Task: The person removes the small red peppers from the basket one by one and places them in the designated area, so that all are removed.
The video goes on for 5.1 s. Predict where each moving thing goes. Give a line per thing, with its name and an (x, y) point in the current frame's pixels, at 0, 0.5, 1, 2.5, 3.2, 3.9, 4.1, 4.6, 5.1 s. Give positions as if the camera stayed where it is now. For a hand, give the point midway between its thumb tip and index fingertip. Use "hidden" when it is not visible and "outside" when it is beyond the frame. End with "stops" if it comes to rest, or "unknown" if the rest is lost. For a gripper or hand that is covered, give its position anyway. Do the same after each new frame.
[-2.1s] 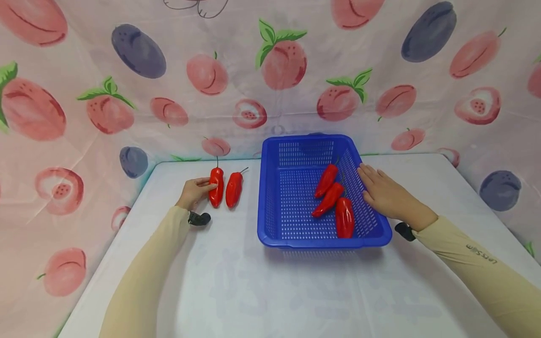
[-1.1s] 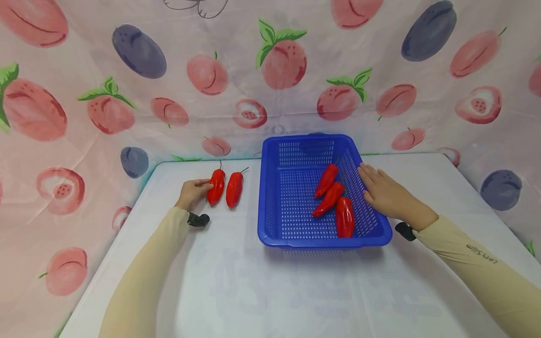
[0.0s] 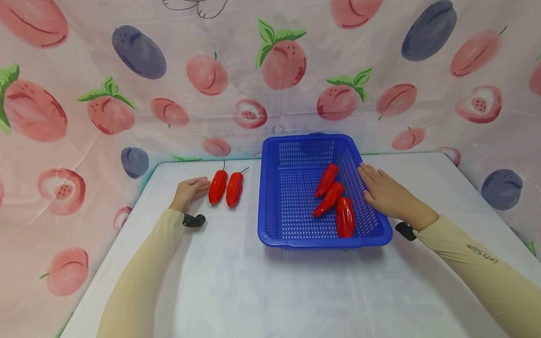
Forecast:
left hand: (208, 178) (204, 170) (205, 160) (262, 143) (292, 141) (314, 146) (318, 149) (326, 159) (328, 163)

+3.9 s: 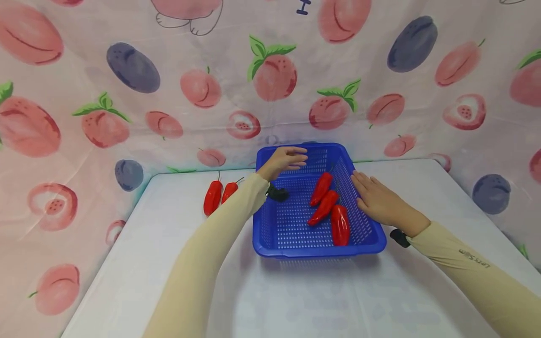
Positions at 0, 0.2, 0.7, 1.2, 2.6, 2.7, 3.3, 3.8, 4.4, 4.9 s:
left hand: (307, 155) (311, 158) (320, 167) (322, 171) (320, 183) stops

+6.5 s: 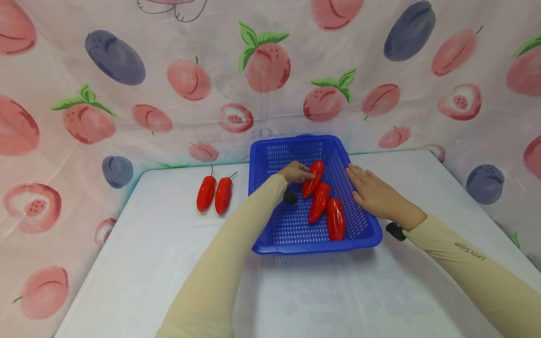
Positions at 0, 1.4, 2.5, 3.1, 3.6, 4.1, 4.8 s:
small red pepper: (314, 178) (318, 159) (305, 144) (289, 145) (270, 148) (245, 153) (211, 159)
left hand: (313, 174) (318, 154) (304, 137) (288, 139) (269, 142) (244, 145) (211, 153)

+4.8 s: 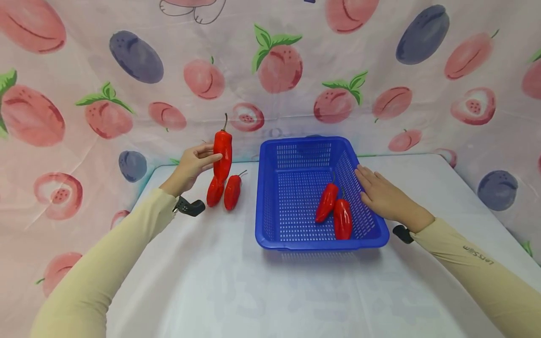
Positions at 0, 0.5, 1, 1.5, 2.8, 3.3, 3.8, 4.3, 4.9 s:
small red pepper: (222, 156) (202, 164) (198, 171) (198, 176) (199, 185) stops
left hand: (223, 150) (204, 156) (198, 165) (198, 172) (197, 182) stops

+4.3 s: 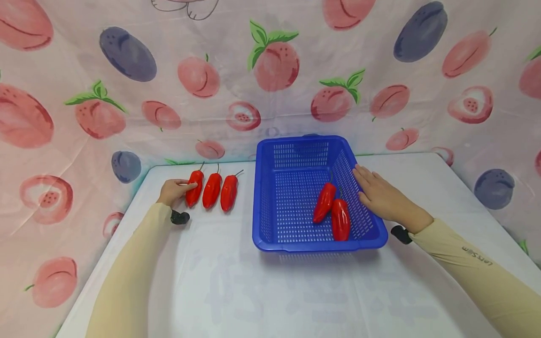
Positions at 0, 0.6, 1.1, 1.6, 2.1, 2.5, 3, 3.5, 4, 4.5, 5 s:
left hand: (194, 184) (193, 184) (192, 184) (185, 179) (179, 174) (180, 167) (190, 161) (208, 155) (231, 155) (256, 157) (280, 158)

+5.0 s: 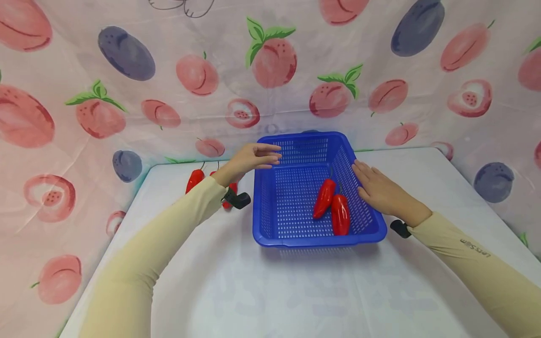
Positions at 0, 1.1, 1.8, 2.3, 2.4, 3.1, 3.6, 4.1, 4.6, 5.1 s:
left hand: (280, 155) (322, 165) (325, 176) (323, 187) (323, 188) (324, 190) stops

